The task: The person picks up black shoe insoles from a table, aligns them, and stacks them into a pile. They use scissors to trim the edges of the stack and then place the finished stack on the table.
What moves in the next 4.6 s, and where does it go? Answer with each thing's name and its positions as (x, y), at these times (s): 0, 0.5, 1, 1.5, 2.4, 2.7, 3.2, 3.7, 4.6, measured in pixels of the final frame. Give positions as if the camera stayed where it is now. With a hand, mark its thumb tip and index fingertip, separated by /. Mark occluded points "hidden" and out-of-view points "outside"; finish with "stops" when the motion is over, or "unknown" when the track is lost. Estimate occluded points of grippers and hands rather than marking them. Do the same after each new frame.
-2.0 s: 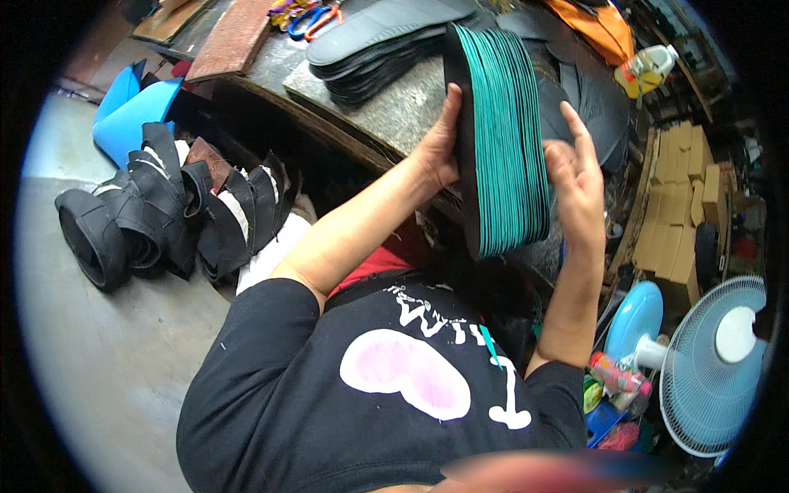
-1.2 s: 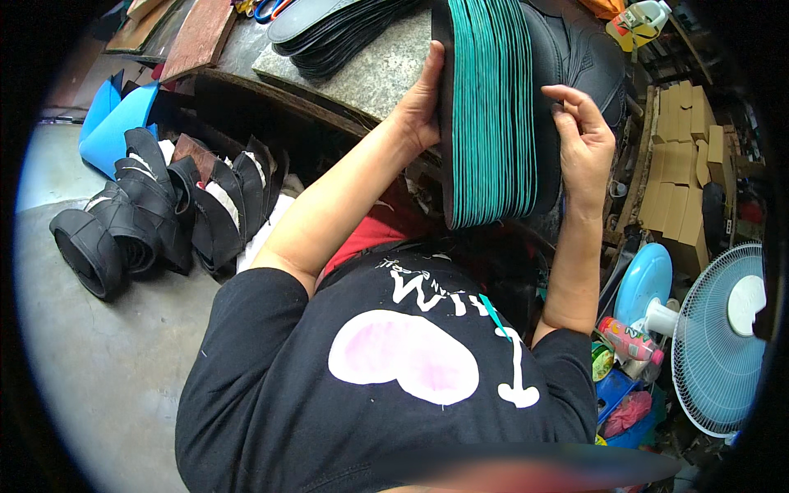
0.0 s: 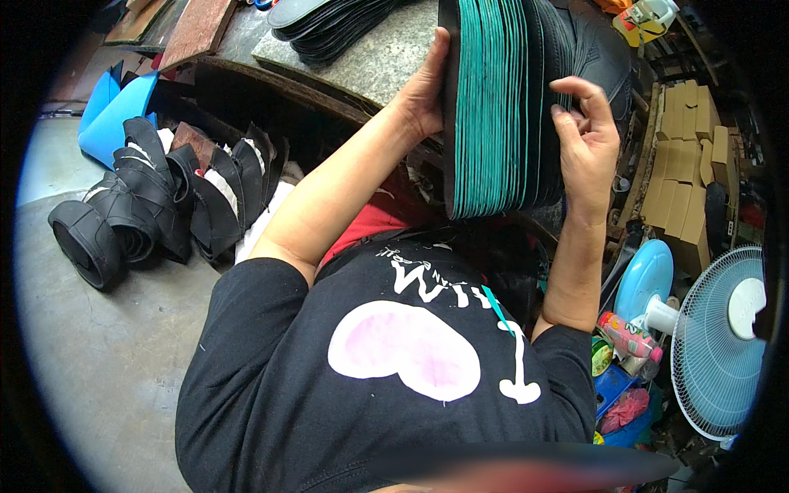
left hand: (435, 30)/(496, 51) (430, 29)/(495, 49) (431, 29)/(496, 47) (429, 29)/(496, 48) (424, 30)/(492, 46) (429, 28)/(498, 45) (417, 28)/(491, 45) stops
right hand: (551, 100)/(559, 80) (541, 102)/(551, 89) (536, 112)/(541, 101) (535, 110)/(538, 98) (523, 116)/(528, 103) (521, 116)/(524, 101) (513, 118)/(519, 102) (509, 120)/(515, 111) (503, 121)/(514, 108)

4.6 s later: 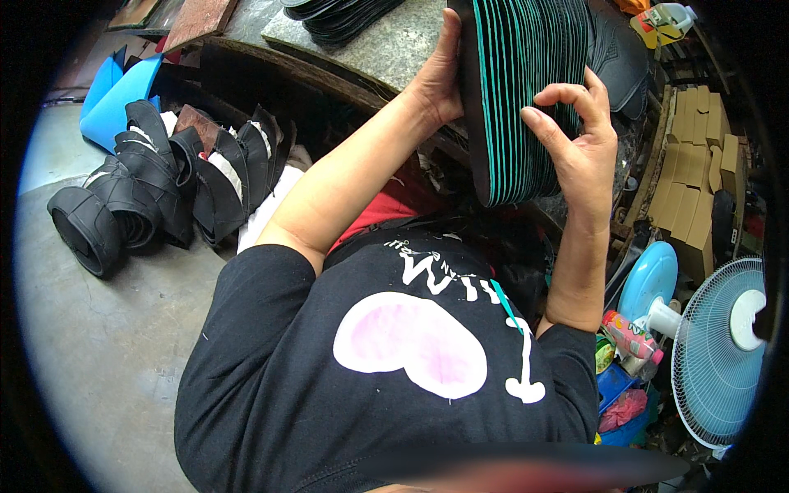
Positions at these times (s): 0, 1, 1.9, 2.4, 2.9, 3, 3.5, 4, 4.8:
stack of black insoles with teal edges: (523, 90) (519, 89) (507, 50) (150, 7) outside outside outside outside outside
stack of black insoles with teal edges: (341, 14) (341, 14) (341, 14) (341, 14) (341, 14) (341, 14) (341, 14) outside outside
left hand: (441, 9)/(516, 31) (440, 8)/(519, 27) (491, 32)/(520, 46) (318, 28)/outside outside outside outside outside (419, 17)/outside
right hand: (524, 113)/(536, 101) (521, 116)/(532, 100) (539, 133)/(572, 109) (521, 131)/(569, 47) (533, 151)/(562, 98) (534, 154)/(561, 104) (529, 149)/(547, 100) outside (470, 54)/outside

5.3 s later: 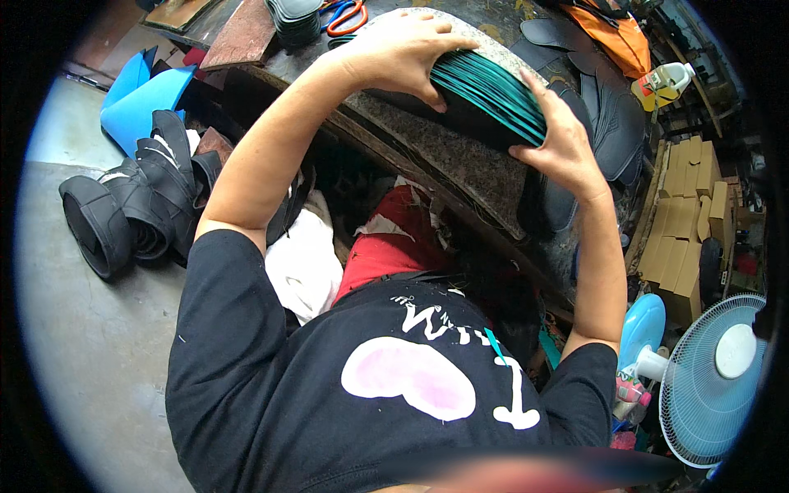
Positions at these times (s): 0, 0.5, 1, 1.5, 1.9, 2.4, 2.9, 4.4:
stack of black insoles with teal edges: (459, 86) (458, 82) (445, 77) (448, 65) (438, 63) (461, 81) (461, 90) (469, 93)
left hand: (437, 106)/(474, 41) (441, 103)/(467, 31) (412, 89)/(443, 18) (438, 46)/outside (407, 36)/outside (469, 64)/(388, 52) (470, 74)/(386, 45) (468, 79)/(394, 51)
right hand: (519, 147)/(528, 69) (489, 133)/(518, 49) (488, 111)/(487, 32) (494, 111)/(491, 32) (497, 108)/(493, 30) (487, 128)/(501, 46) (476, 132)/(491, 58) (486, 88)/(497, 57)

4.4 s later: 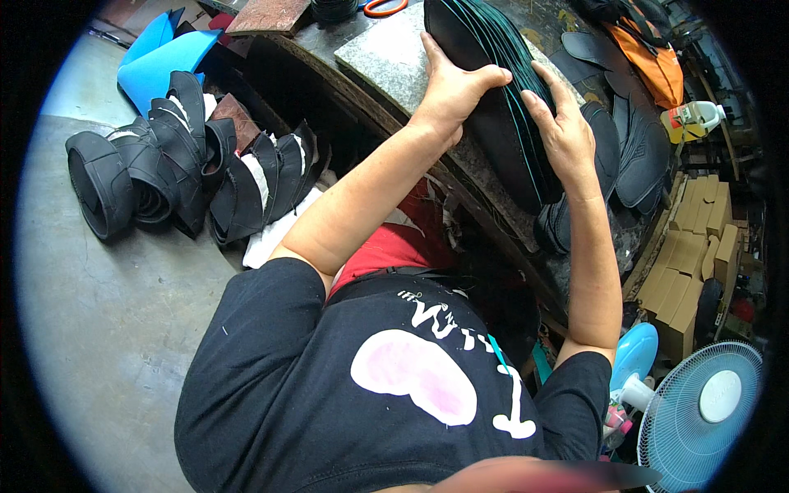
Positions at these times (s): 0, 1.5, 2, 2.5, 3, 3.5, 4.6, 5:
stack of black insoles with teal edges: (505, 96) (514, 98) (508, 91) (525, 79) (535, 121) (535, 121) (515, 86) (489, 91)
single black insole: hidden hidden (547, 107) (626, 32) outside outside outside outside
left hand: (507, 81)/(432, 40) (480, 47)/(457, 24) (497, 45)/(430, 31) (506, 61)/(448, 8) (486, 21)/outside outside (525, 122)/(527, 116) (471, 158)/(443, 160)
right hand: (524, 94)/(539, 65) (551, 76)/(544, 67) (549, 94)/(565, 82) (652, 64)/(648, 48) (566, 65)/(563, 39) (599, 146)/(600, 117) (534, 98)/(550, 74) (517, 126)/(531, 44)

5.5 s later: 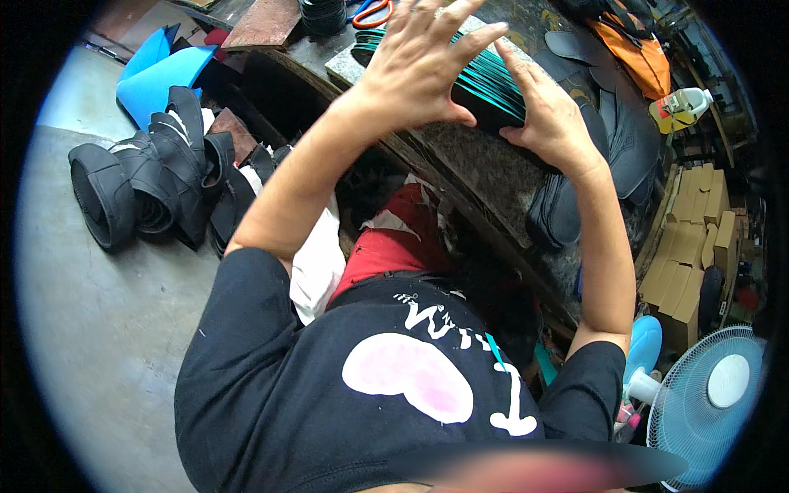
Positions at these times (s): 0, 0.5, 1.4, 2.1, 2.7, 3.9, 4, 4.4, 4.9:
stack of black insoles with teal edges: (469, 86) (492, 83) (471, 73) (461, 78) (450, 70) (525, 117) (525, 117) (528, 117) (532, 119)
left hand: (467, 95)/(482, 34) (464, 105)/(497, 36) (446, 90)/(475, 23) (425, 88)/(451, 11) (394, 37)/(336, 8) (469, 61)/(515, 81) stops
right hand: (510, 127)/(499, 41) (585, 123)/(588, 106) (518, 124)/(529, 49) (514, 126)/(525, 47) (517, 128)/(534, 68) (554, 122)/(555, 91) (555, 122)/(555, 91) (563, 121)/(570, 90) (556, 118)/(562, 105)

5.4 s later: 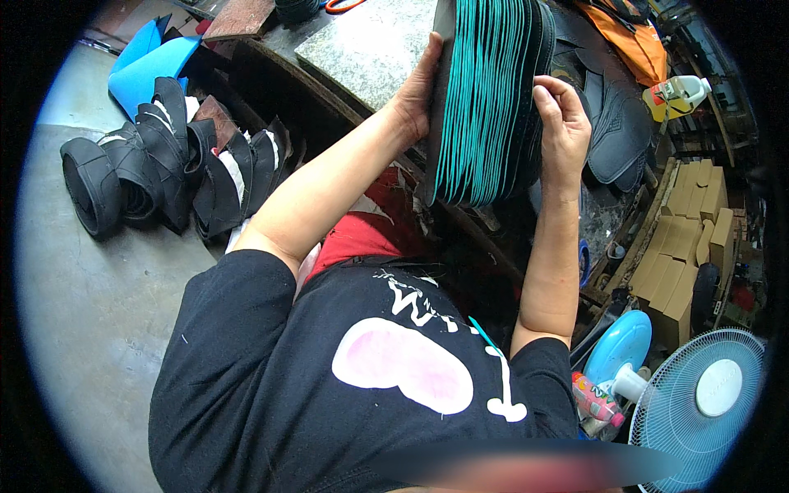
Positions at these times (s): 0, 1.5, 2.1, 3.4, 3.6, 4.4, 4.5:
left hand: (432, 37)/(484, 57) (426, 35)/(484, 54) (427, 35)/(485, 54) (417, 32)/(481, 51) stops
right hand: (535, 90)/(536, 77) (508, 101)/(521, 91) (520, 100)/(521, 92) (504, 107)/(510, 96) (499, 107)/(508, 95) (497, 110)/(497, 91) (489, 112)/(496, 92)

